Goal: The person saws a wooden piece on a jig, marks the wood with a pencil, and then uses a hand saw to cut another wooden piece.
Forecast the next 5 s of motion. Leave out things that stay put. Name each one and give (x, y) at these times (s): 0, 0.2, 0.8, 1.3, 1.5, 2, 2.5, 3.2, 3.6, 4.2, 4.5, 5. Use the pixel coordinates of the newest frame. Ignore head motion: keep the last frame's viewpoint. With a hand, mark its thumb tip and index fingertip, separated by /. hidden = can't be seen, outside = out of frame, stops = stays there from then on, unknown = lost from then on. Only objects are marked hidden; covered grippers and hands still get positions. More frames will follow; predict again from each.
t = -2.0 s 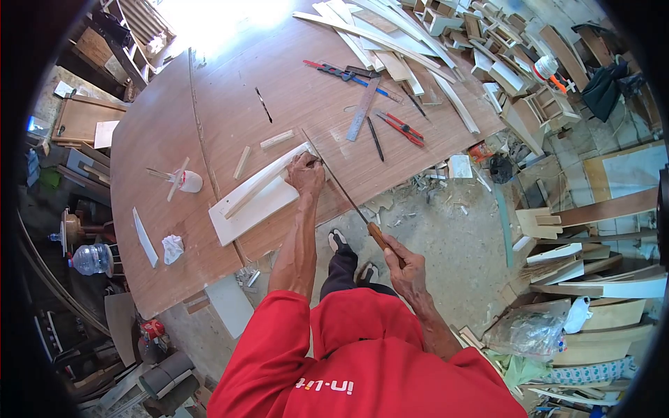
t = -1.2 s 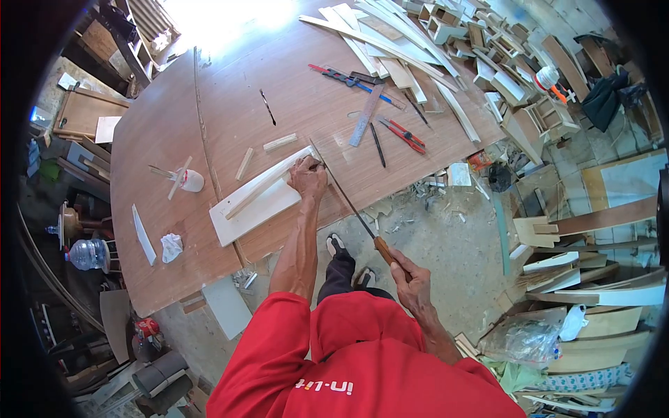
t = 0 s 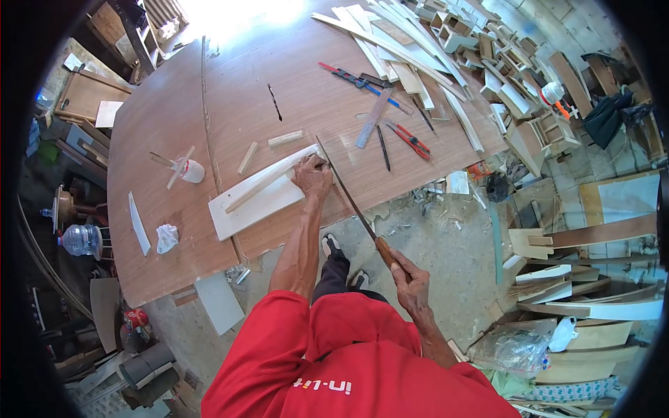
hand saw with wooden handle: (364, 220) (361, 214) (358, 207) (355, 206) (358, 208) (360, 213) (359, 209) (358, 207) (356, 203) (359, 209) (358, 211) (353, 205)
right hand: (394, 262)/(393, 247) (391, 259)/(390, 244) (389, 252)/(388, 238) (387, 251)/(385, 237) (387, 251)/(386, 237) (390, 258)/(388, 244) (388, 255)/(387, 240) (387, 252)/(386, 237) (387, 253)/(386, 239) (391, 257)/(390, 243) (389, 257)/(386, 244) (380, 250)/(380, 234)

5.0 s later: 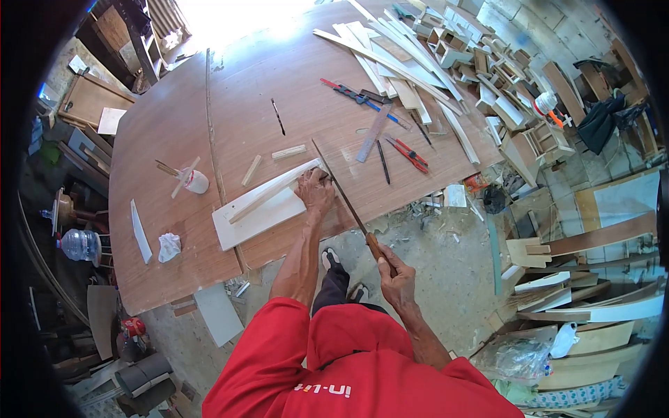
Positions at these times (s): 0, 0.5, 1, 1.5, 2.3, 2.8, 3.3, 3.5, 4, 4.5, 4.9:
hand saw with wooden handle: (355, 216) (364, 234) (367, 240) (359, 224) (360, 230) (368, 244) (357, 227) (365, 242) (365, 246) (364, 238) (365, 244)
right hand: (382, 260)/(381, 244) (392, 277)/(391, 262) (393, 281)/(393, 265) (388, 272)/(388, 257) (387, 274)/(387, 259) (391, 285)/(392, 269) (386, 274)/(386, 259) (389, 281)/(389, 267) stops

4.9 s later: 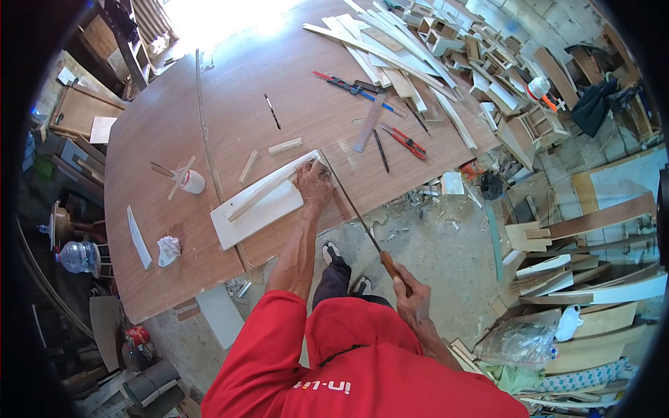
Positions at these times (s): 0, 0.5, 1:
hand saw with wooden handle: (369, 233) (360, 214) (359, 209)
right hand: (395, 273)/(394, 257) (383, 260)/(383, 244) (384, 259)/(385, 242)

